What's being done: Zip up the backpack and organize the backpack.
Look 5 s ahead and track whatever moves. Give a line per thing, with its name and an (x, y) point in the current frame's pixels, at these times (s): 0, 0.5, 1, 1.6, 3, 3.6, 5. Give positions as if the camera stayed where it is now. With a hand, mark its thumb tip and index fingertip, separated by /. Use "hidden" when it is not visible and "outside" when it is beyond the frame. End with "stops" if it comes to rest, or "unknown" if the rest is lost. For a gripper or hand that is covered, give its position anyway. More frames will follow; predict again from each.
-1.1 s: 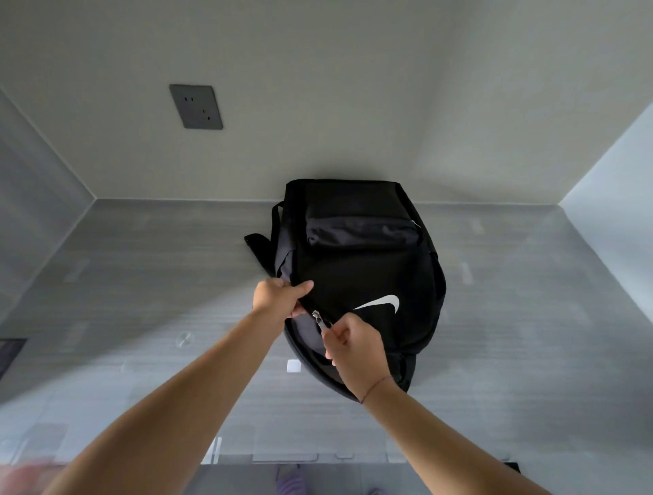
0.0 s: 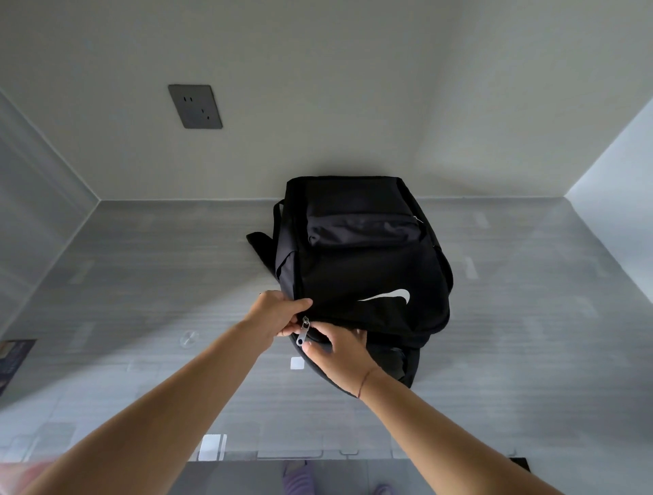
black Nike backpack: (359, 274) (361, 275) (361, 272) (368, 274) (369, 270) (367, 276) (340, 147)
left hand: (311, 301)/(300, 310) (317, 303)/(313, 314) (308, 298)/(306, 306) (400, 339)/(392, 313) (451, 336)/(451, 328) (327, 309)/(277, 309) (286, 71)/(274, 112)
right hand: (306, 338)/(300, 331) (298, 329)/(316, 327) (332, 315)/(332, 323) (413, 327)/(412, 337) (450, 239)/(452, 245) (435, 289)/(434, 302) (375, 173)/(403, 110)

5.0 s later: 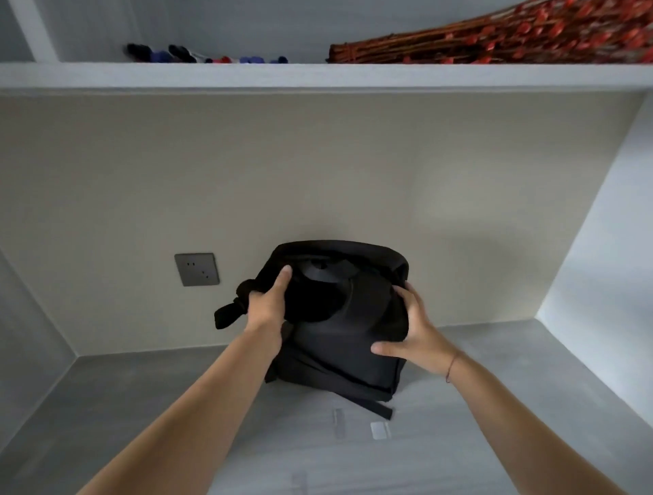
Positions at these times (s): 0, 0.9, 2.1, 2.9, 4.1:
black Nike backpack: (335, 318) (323, 324) (342, 347) (338, 333) (339, 319)
left hand: (286, 262)/(272, 283) (330, 294)/(336, 315) (306, 297)/(284, 285) (296, 331)/(289, 322) (304, 317)/(276, 301)
right hand: (369, 346)/(385, 287) (342, 336)/(348, 315) (364, 287)/(405, 249) (355, 285)/(354, 280) (363, 322)/(390, 295)

